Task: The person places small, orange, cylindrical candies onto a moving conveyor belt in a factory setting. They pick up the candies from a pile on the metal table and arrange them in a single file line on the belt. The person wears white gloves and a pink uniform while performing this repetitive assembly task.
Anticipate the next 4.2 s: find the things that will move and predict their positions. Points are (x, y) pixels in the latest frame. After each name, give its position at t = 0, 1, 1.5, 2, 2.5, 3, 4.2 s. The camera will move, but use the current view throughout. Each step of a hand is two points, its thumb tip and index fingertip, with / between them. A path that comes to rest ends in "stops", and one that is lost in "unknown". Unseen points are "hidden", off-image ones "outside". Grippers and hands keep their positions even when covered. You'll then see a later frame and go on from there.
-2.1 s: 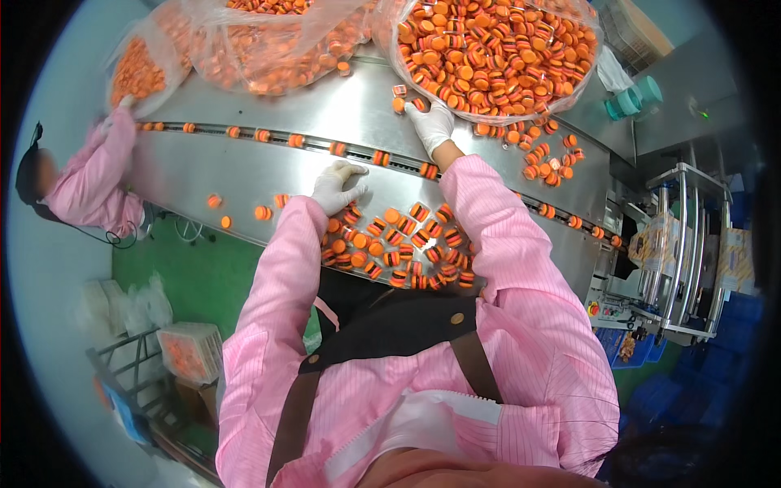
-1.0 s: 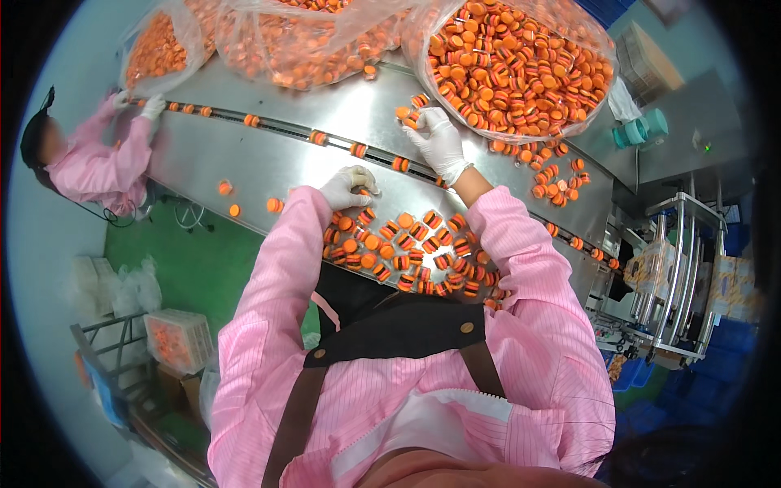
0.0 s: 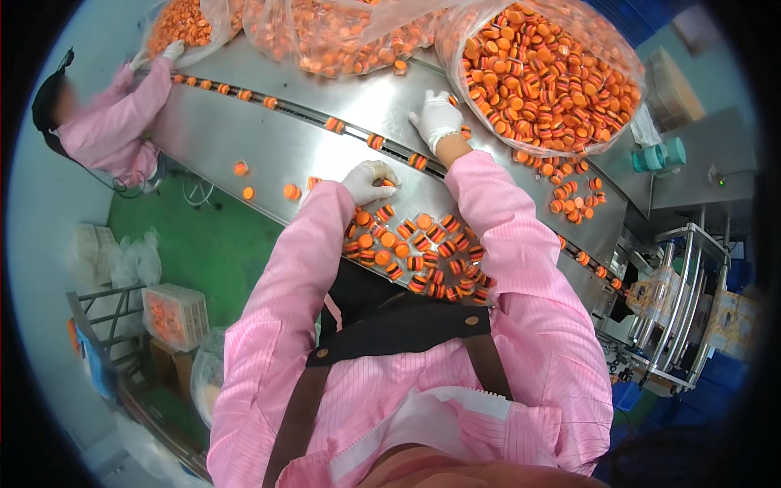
orange striped candy: (384, 183) (382, 178) (380, 175) (377, 175) (379, 179) (382, 181) (355, 135)
orange striped candy: hidden hidden (443, 176) (456, 213) stops
orange striped candy: hidden hidden hidden hidden (519, 155) (514, 156) (472, 225)
left hand: (392, 193)/(396, 186) (390, 189)/(393, 183) (387, 185)/(390, 180) (385, 184)/(389, 180) (387, 189)/(389, 183) (388, 190)/(390, 184) (343, 133)/(340, 138)
right hand: (416, 110)/(429, 102) (431, 123)/(435, 110) (447, 177)/(436, 168) (493, 178)/(508, 161) (509, 153)/(545, 157) (501, 158)/(522, 150) (465, 232)/(467, 221)

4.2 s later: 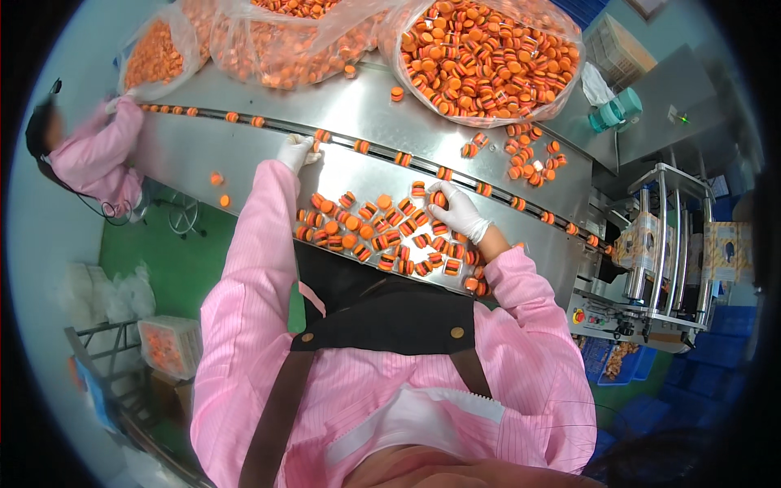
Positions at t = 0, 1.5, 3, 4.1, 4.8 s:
left hand: (311, 135)/(309, 140) (350, 158)/(356, 153) (342, 163)/(349, 162) (341, 163)/(347, 161) (336, 164)/(341, 162)
right hand: (432, 207)/(432, 196) (465, 155)/(464, 143) (403, 104)/(402, 101) (481, 144)/(493, 132) (517, 109)/(528, 116)

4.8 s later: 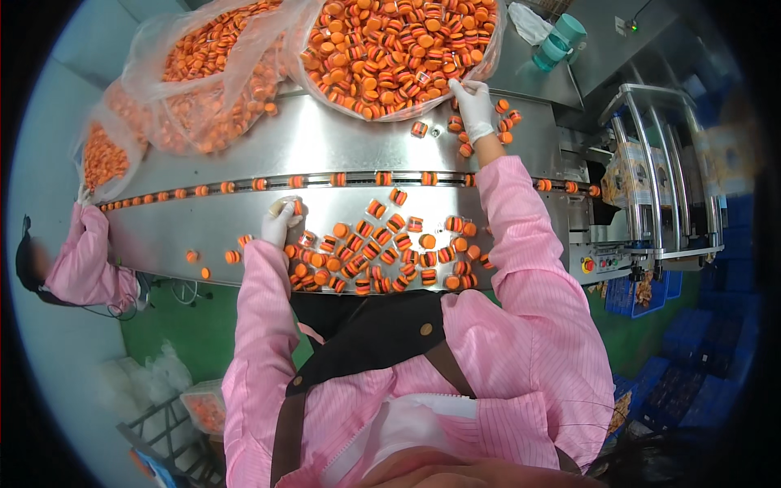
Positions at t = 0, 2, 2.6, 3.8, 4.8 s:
right hand: (450, 81)/(465, 83) (491, 173)/(485, 153) (502, 173)/(491, 157) (490, 180)/(488, 168) (458, 146)/(468, 136)

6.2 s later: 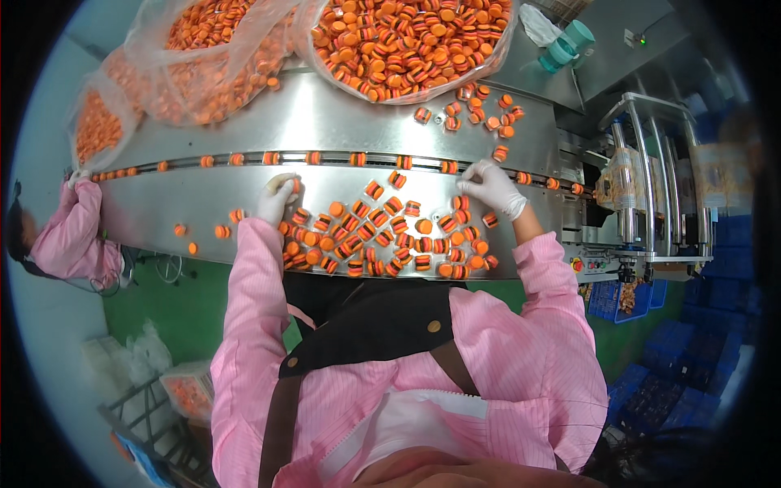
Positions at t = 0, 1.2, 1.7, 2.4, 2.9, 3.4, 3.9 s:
orange striped candy: (422, 115) (422, 115) (395, 135) hidden hidden hidden hidden
orange striped candy: hidden hidden hidden hidden (429, 121) (422, 112) (375, 158)
right hand: (462, 188)/(471, 183) (447, 123)/(453, 111) (391, 145)/(401, 135) (408, 118)/(408, 112) (427, 132)/(427, 113) (420, 117)/(418, 106) (373, 154)/(377, 148)

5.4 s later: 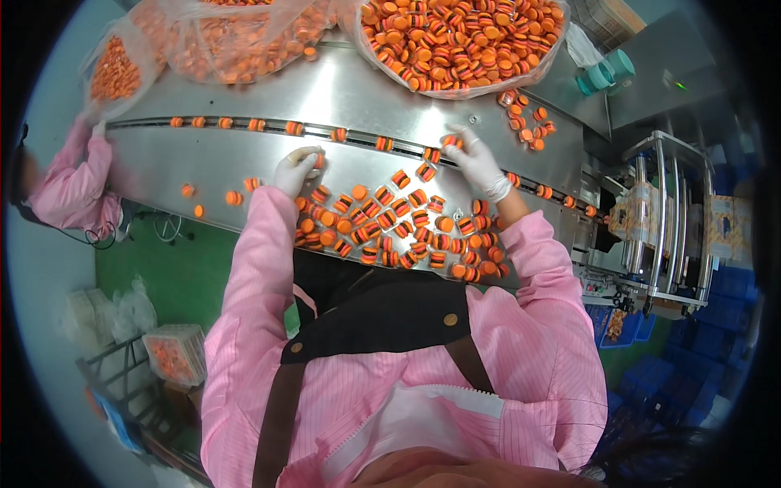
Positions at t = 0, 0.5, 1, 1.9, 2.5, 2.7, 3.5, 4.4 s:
orange striped candy: (320, 161) (320, 162) (320, 161) (285, 132) (335, 128) (335, 128) (335, 128) hidden
orange striped candy: (360, 193) (360, 193) (360, 193) (360, 193) (360, 193) (358, 191) (320, 132) (320, 132)
orange striped candy: (451, 143) (427, 167) (431, 176) (431, 172) (429, 176) (430, 177) (428, 180) (431, 174)
left hand: (315, 157)/(321, 151) (313, 155)/(320, 150) (313, 154)/(319, 150) (277, 126)/(282, 120) (342, 144)/(338, 147) (365, 200)/(358, 184) (378, 165)/(370, 156) (322, 133)/(320, 130)
right hand: (447, 148)/(446, 128) (425, 173)/(418, 159) (428, 182)/(421, 174) (425, 178)/(421, 170) (424, 180)/(419, 170) (426, 182)/(420, 172) (425, 186)/(418, 174) (425, 176)/(424, 166)

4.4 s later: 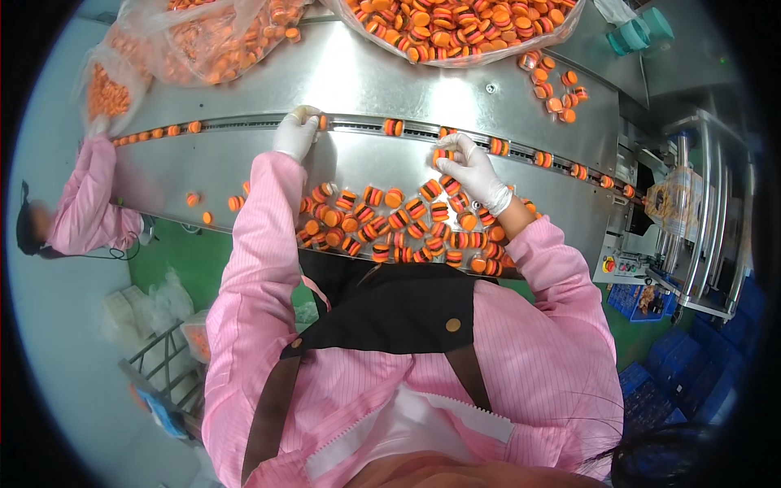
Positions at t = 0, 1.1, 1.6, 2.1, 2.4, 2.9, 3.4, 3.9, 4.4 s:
orange striped candy: (321, 122) (393, 126) hidden hidden hidden hidden hidden hidden hidden
orange striped candy: hidden (325, 126) (344, 121) (344, 121) (344, 121) (344, 121) hidden hidden hidden
orange striped candy: hidden hidden hidden (322, 187) (323, 169) (319, 155) stops
orange striped candy: hidden hidden hidden hidden (448, 177) (460, 169) (585, 245) (538, 230) (542, 213)
left hand: (319, 119)/(318, 115) (328, 134)/(327, 120) (328, 147)/(323, 119) (313, 196)/(333, 186) (324, 178)/(330, 167) (320, 161)/(325, 151) (322, 160)/(325, 145) (326, 168)/(329, 147) (327, 164)/(325, 140)
right hand: (437, 160)/(436, 148) (399, 204)/(392, 203) (415, 128)/(426, 122) (439, 173)/(422, 168) (453, 189)/(443, 172) (456, 177)/(452, 150) (584, 246)/(593, 235) (537, 230)/(547, 217) (537, 218)/(548, 203)

